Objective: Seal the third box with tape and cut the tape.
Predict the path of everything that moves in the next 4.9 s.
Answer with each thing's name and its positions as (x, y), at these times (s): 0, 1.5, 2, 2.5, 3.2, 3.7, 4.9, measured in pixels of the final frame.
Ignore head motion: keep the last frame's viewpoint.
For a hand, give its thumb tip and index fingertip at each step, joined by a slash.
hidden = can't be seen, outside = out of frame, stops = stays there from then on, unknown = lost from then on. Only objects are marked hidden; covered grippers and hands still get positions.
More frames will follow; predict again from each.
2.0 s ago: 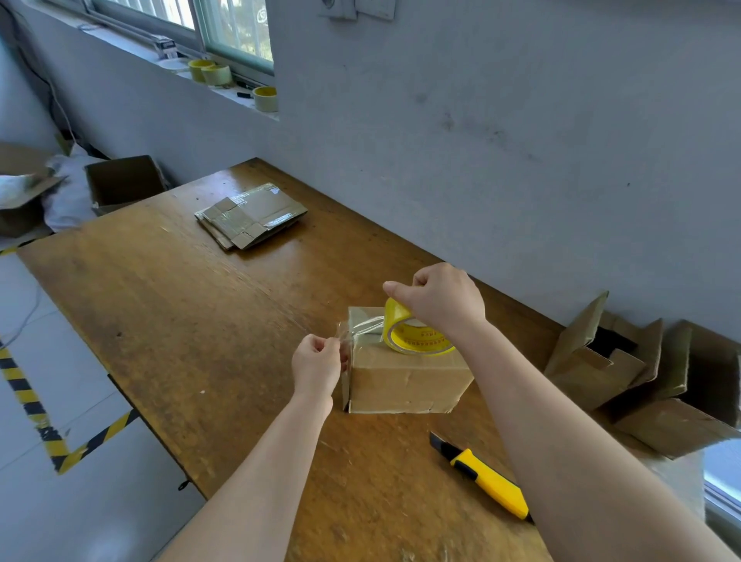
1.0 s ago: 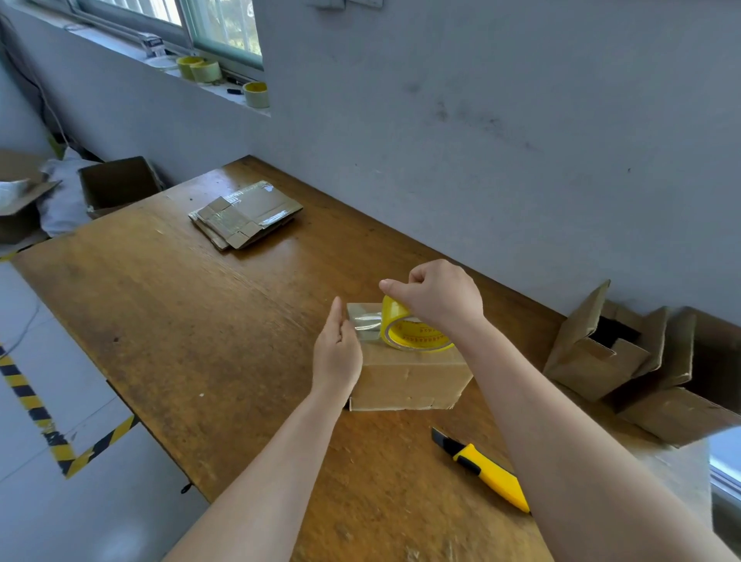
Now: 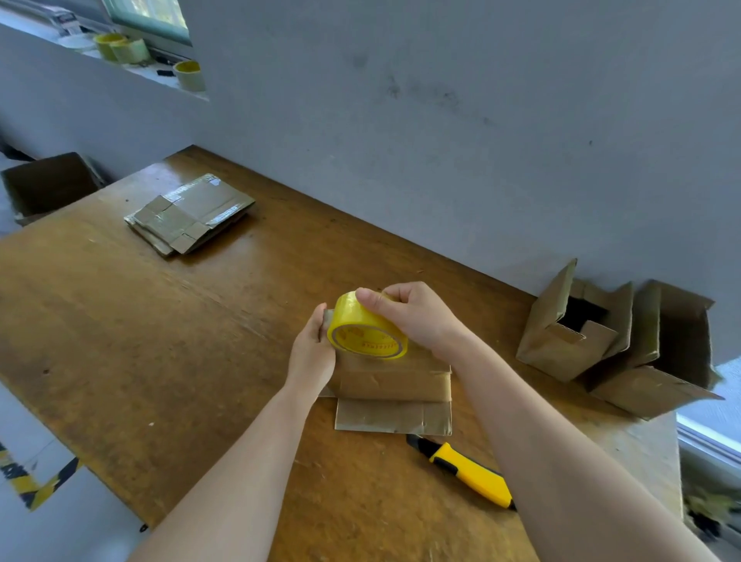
brown cardboard box: (391, 373) (401, 357) (402, 355) (414, 361) (399, 362) (320, 348) (325, 329)
yellow tape roll: (367, 328) (490, 325) (494, 348) (505, 381) (494, 403) (384, 399) (352, 423)
left hand: (329, 327)/(332, 303) (331, 319)/(335, 301) (331, 320)/(336, 302) (375, 320)/(365, 305) (471, 386)/(459, 350) (329, 330)/(329, 301) (346, 356)/(348, 301)
right hand: (355, 287)/(381, 322) (441, 292)/(486, 306) (446, 307)/(493, 327) (462, 330)/(493, 355) (458, 346)/(487, 380) (380, 372)/(386, 383) (336, 414)/(342, 410)

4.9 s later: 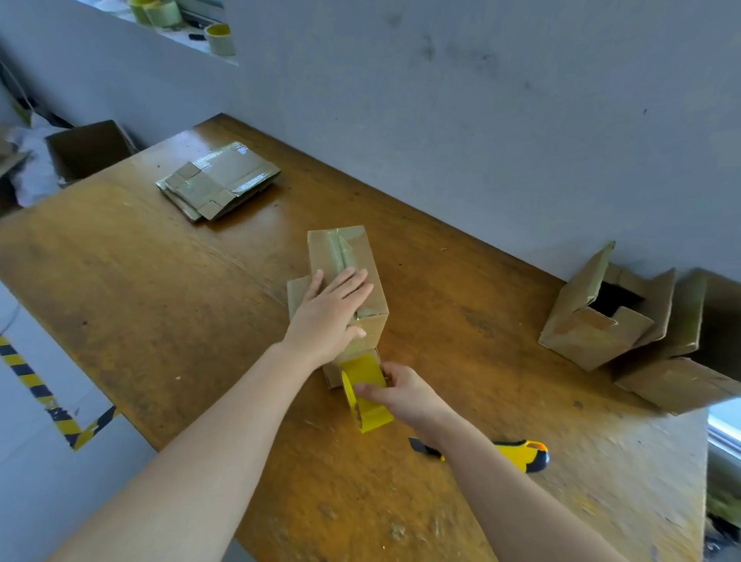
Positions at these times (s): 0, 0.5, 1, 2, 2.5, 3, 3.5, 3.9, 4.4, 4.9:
brown cardboard box: (345, 295) (345, 318) (345, 318) (345, 318) (345, 318) (345, 318) (350, 320) (353, 318) (352, 316) (350, 311)
yellow tape roll: (367, 392) (366, 396) (363, 396) (343, 409) (337, 416) (342, 412) (343, 422) (343, 423) (347, 431) (347, 431)
yellow and black utility knife: (492, 454) (492, 454) (482, 454) (416, 372) (434, 418) (436, 430) stops
left hand: (364, 327)/(370, 272) (347, 354)/(343, 361) (359, 368)/(358, 363) (347, 367)/(344, 372) (349, 373)/(351, 381) (363, 412)/(368, 397) (367, 456)/(380, 435) (374, 463)/(394, 427) (334, 373)/(328, 341) (346, 349)/(336, 304)
right hand: (351, 382)/(358, 378) (352, 395)/(355, 395) (468, 460)/(467, 421) (377, 359)/(391, 355) (402, 411)/(414, 398) (385, 356)/(416, 318) (371, 347)/(382, 295) (377, 346)/(385, 295) (375, 342)/(382, 296) (360, 349)/(374, 313)

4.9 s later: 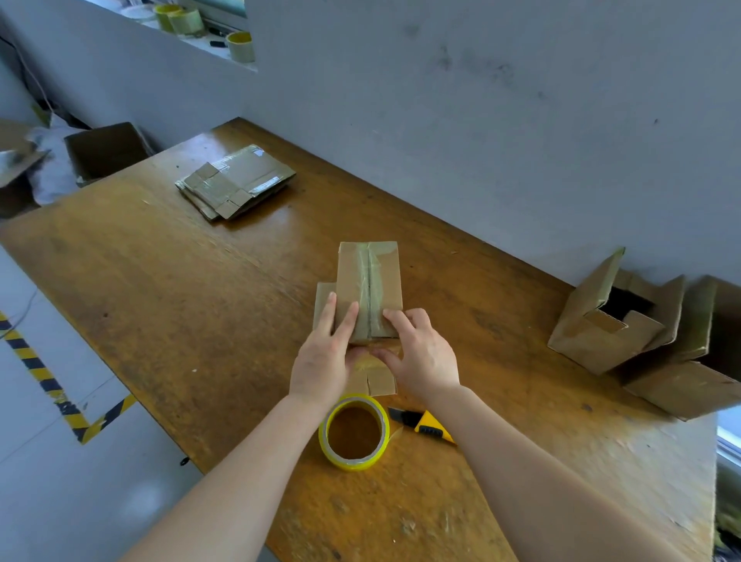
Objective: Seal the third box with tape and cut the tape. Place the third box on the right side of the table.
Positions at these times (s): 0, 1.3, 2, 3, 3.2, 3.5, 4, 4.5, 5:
brown cardboard box: (367, 307) (360, 274) (399, 287) (514, 276) (539, 280) (543, 280) (537, 279) stops
left hand: (359, 346)/(351, 301) (344, 310)/(314, 268) (354, 284)/(360, 285) (483, 252)/(484, 255) (512, 247)/(513, 242) (529, 245)/(524, 237) (487, 248)/(489, 224) (293, 266)/(294, 241) (58, 268)/(67, 245)
right hand: (374, 345)/(387, 311) (413, 299)/(411, 316) (375, 313)/(370, 277) (559, 296)/(564, 282) (584, 295)/(592, 283) (579, 288)/(594, 278) (567, 288)/(594, 268) (422, 288)/(439, 239) (206, 270)/(214, 225)

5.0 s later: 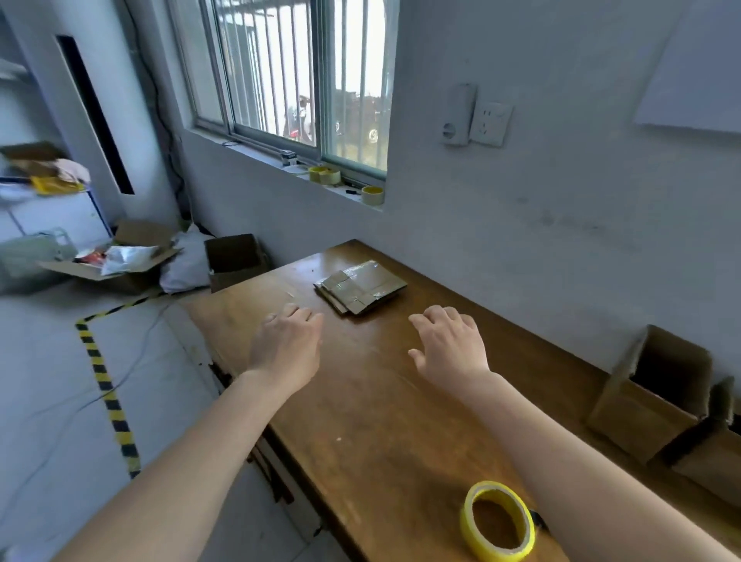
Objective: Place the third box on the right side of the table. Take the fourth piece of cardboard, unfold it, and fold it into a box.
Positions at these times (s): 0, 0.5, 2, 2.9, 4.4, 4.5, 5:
small foldable cardboard box: (361, 285) (361, 285) (366, 296) (431, 342) (594, 435) (581, 429) (554, 431)
left hand: (317, 333)/(319, 319) (250, 299)/(260, 293) (339, 282)/(338, 282) (381, 330)/(384, 328) (611, 421)/(577, 406) (624, 407)/(591, 412) (533, 395)/(521, 400)
right hand: (406, 346)/(412, 316) (323, 317)/(330, 297) (368, 296)/(392, 297) (445, 366)/(475, 358) (626, 443)/(632, 435) (611, 429)/(601, 429) (586, 437)/(602, 441)

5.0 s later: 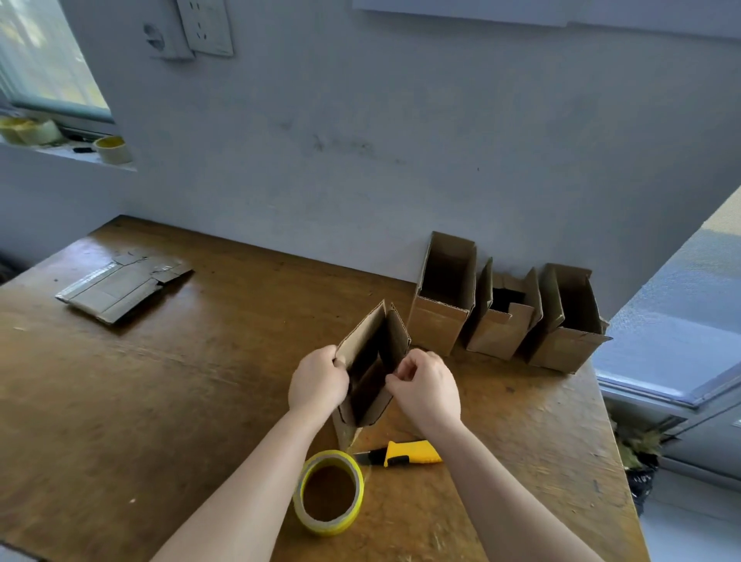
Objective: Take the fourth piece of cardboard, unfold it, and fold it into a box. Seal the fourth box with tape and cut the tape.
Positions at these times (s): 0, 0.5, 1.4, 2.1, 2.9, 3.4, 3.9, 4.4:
yellow tape roll: (329, 492) (329, 492) (329, 492) (329, 492) (321, 482) (331, 388) (313, 399) (293, 404)
small foldable cardboard box: (370, 371) (346, 378) (352, 376) (349, 383) (344, 386) (334, 398) (321, 407) (314, 411)
left hand: (337, 352)/(331, 357) (305, 339)/(299, 335) (335, 380)/(298, 320) (337, 380)/(323, 358) (320, 444)/(339, 437) (315, 376)/(320, 376) (293, 385)/(296, 386) (276, 390)/(278, 399)
right hand: (389, 373)/(400, 373) (379, 361)/(374, 341) (376, 367)/(379, 328) (360, 369)/(359, 341) (351, 375)/(349, 351) (349, 392)/(343, 365) (335, 403)/(326, 372) (278, 393)/(290, 407)

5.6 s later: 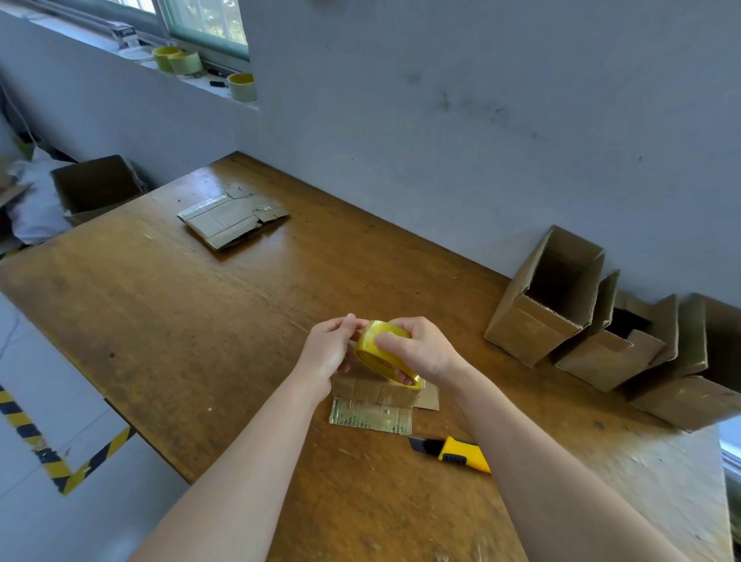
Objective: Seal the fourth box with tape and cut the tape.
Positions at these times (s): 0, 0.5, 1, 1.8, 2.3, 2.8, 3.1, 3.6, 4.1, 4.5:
yellow tape roll: (389, 355) (388, 354) (389, 350) (392, 345) (392, 343) (391, 345) (390, 345) (400, 347) (440, 352) (470, 370)
small foldable cardboard box: (377, 388) (377, 388) (377, 388) (377, 388) (377, 388) (377, 388) (380, 378) (383, 379) stops
left hand: (351, 312)/(372, 322) (359, 311)/(365, 316) (346, 322)/(350, 334) (329, 328)/(332, 336) (334, 332)/(338, 341) (332, 342)/(321, 335) (331, 336)/(337, 351) (348, 326)/(360, 325) (346, 325)/(356, 331) (346, 326)/(355, 330)
right hand: (375, 336)/(374, 347) (371, 333)/(374, 344) (380, 324)/(387, 337) (368, 320)/(392, 333) (368, 322)/(392, 335) (368, 326)/(393, 340) (366, 324)/(391, 338) (373, 313)/(391, 338) (412, 322)/(428, 344) (434, 331)/(456, 344)

